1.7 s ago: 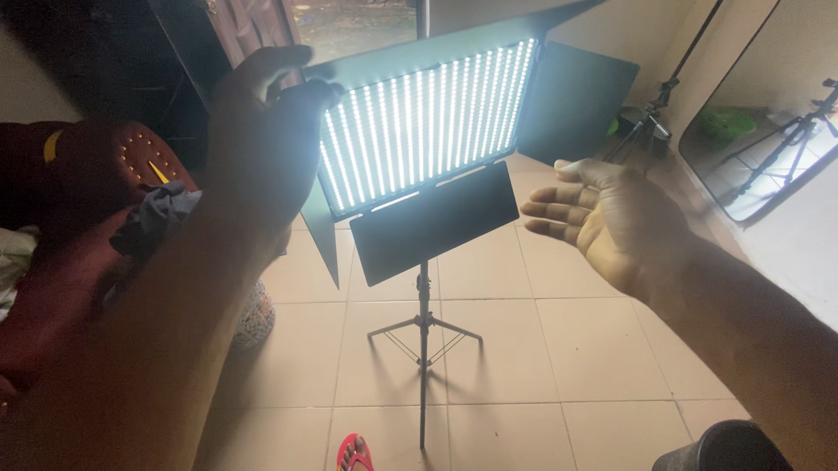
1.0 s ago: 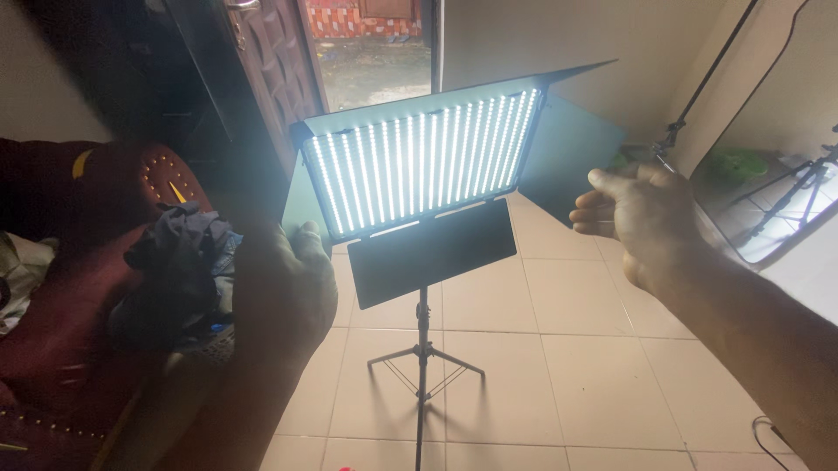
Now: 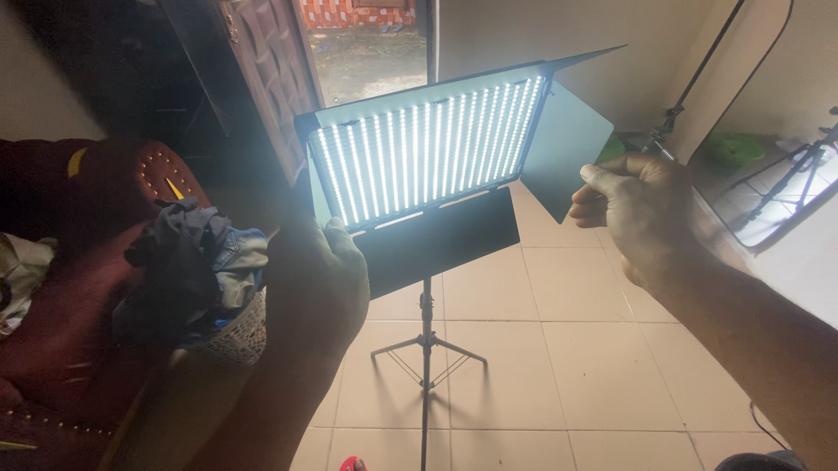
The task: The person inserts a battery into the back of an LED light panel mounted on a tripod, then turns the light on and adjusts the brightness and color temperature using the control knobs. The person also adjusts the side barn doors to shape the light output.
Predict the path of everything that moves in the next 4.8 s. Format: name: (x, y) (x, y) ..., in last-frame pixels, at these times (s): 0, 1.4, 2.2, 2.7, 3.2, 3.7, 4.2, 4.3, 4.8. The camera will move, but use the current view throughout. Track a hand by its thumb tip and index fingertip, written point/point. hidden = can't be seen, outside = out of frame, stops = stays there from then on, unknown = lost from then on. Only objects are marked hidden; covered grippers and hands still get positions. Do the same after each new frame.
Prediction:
LED light panel with black barn doors: (429, 149) (433, 147) (433, 145) (448, 143) (455, 136) (422, 146) (451, 147) (453, 150) (469, 146)
left hand: (339, 234)/(326, 240) (351, 261)/(344, 229) (356, 262)/(350, 238) (366, 267)/(359, 248) (353, 229)/(370, 224) (344, 180)/(374, 199) (362, 185)/(388, 196) (368, 177)/(387, 193) (401, 167)/(421, 187)
right hand: (587, 168)/(583, 178) (572, 187)/(562, 188) (552, 199)/(543, 202) (545, 192)/(535, 200) (497, 195)/(478, 202) (528, 243)/(517, 257) (463, 198)/(485, 227) (458, 191)/(484, 220) (439, 174)/(474, 218)

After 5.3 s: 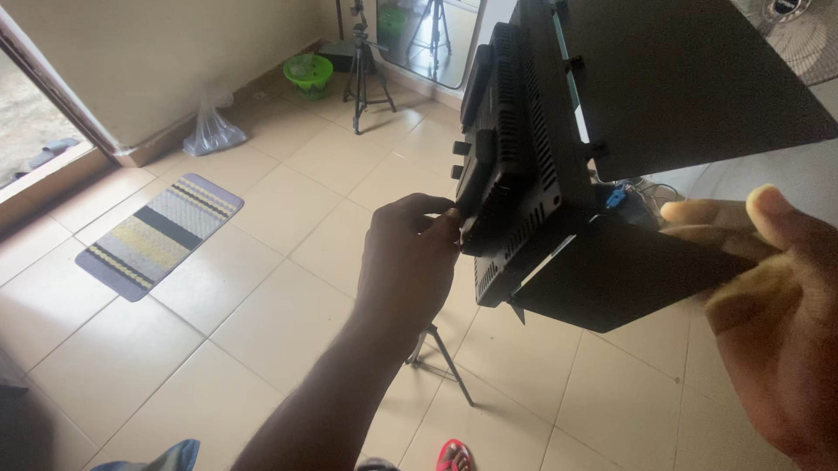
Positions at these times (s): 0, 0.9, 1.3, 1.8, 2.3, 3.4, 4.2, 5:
LED light panel with black barn doors: (526, 157) (546, 171) (534, 179) (516, 167) (515, 168) (495, 162) (503, 166) (508, 166)
left hand: (451, 215)/(455, 216) (464, 157)/(470, 167) (467, 159)/(460, 179) (451, 155)/(457, 158) (454, 148)/(454, 153) (443, 152)/(451, 148) (446, 149)/(454, 156) (453, 181)/(438, 175)
right hand: (758, 197)/(680, 214) (740, 285)/(706, 266) (781, 272)/(707, 270) (815, 288)/(747, 327) (834, 273)/(743, 280) outside/(782, 185) outside/(775, 172) outside/(772, 173)

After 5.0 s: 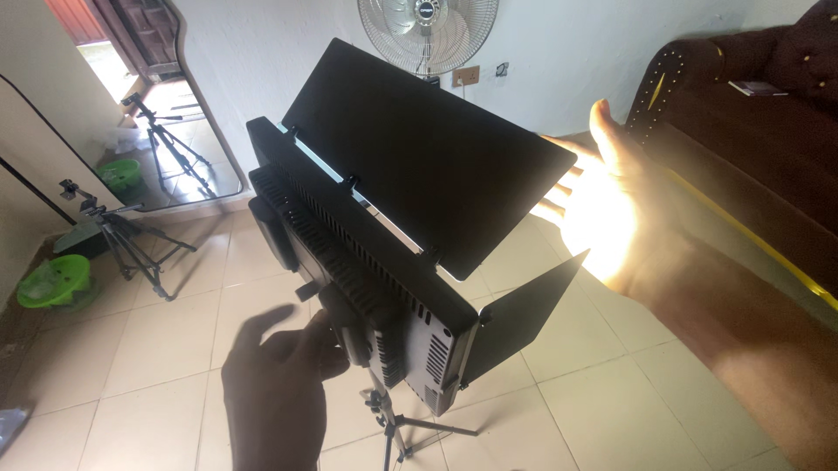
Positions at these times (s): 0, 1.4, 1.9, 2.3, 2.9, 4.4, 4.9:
left hand: (322, 315)/(302, 315) (307, 296)/(333, 333) (302, 293)/(333, 337) (302, 290)/(330, 341) (306, 293)/(331, 333) (300, 294)/(308, 287) (300, 283)/(314, 291)
right hand: (597, 106)/(522, 145) (589, 127)/(524, 156) (591, 124)/(517, 151) (591, 129)/(516, 151) (585, 122)/(517, 151) (581, 138)/(519, 138) (583, 147)/(517, 140)

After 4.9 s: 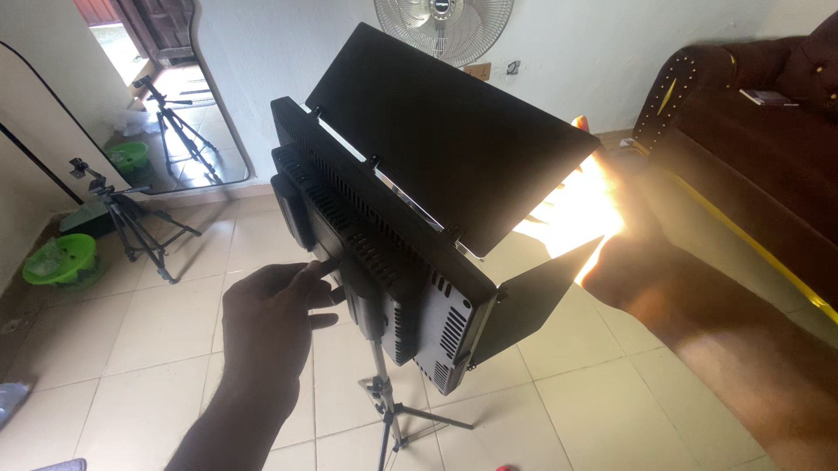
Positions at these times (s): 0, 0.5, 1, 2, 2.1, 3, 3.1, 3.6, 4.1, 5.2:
left hand: (314, 262)/(326, 272) (310, 260)/(330, 281) (310, 259)/(332, 281) (313, 264)/(340, 287) (320, 271)/(343, 300) (319, 279)/(344, 314) (322, 283)/(344, 314) (323, 279)/(354, 304) (339, 288)/(364, 299) (325, 274)/(340, 284)
right hand: (598, 137)/(532, 130) (590, 129)/(523, 130) (574, 131)/(513, 139) (562, 146)/(505, 157) (562, 149)/(507, 163) (563, 149)/(503, 153) (563, 152)/(507, 158) (563, 155)/(511, 151) (562, 145)/(501, 166) (535, 152)/(494, 159)

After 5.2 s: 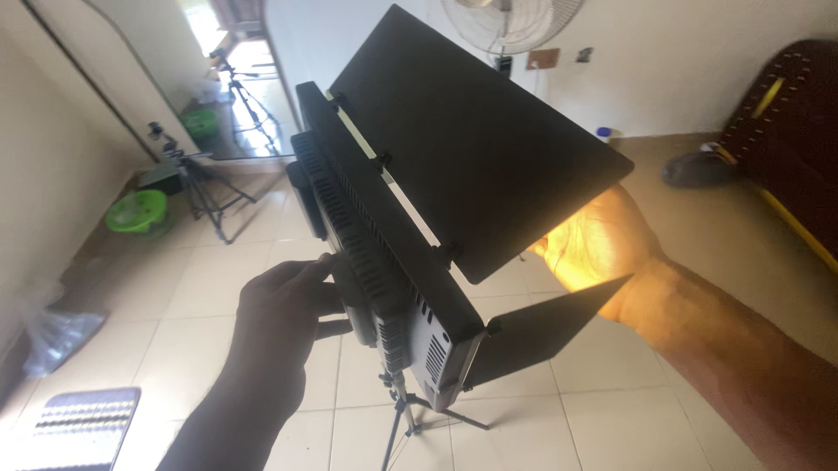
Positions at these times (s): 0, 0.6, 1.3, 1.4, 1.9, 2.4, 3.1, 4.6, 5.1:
LED light panel with black barn doors: (380, 242) (385, 243) (405, 263) stops
left hand: (329, 260)/(346, 271) (347, 269)/(350, 266) (326, 300)/(329, 296) (322, 312)/(340, 304) (371, 351)/(390, 337) (456, 408)/(438, 369) (455, 401)/(437, 376) (560, 286)/(512, 227) (522, 344)/(467, 283)
right hand: (565, 157)/(520, 160) (522, 146)/(478, 169) (549, 182)/(471, 229) (537, 177)/(457, 227) (527, 173)/(470, 234) (522, 163)/(471, 235) (512, 142)/(472, 218) (504, 122)/(474, 203) (507, 118)/(481, 196)

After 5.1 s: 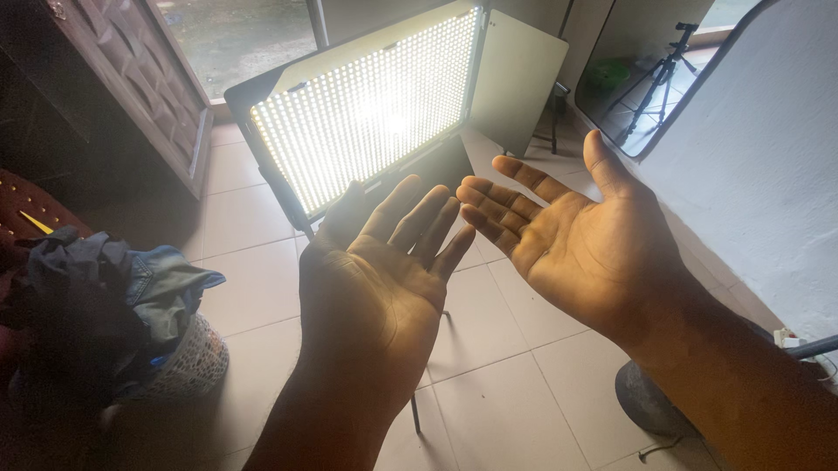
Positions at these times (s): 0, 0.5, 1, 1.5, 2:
left hand: (339, 210)/(411, 192) (357, 215)/(416, 206) (360, 247)/(405, 238) (340, 281)/(397, 243) (359, 260)/(414, 231)
right hand: (603, 134)/(497, 164) (592, 153)/(499, 187) (581, 159)/(490, 198) (581, 165)/(494, 205) (581, 186)/(520, 219)

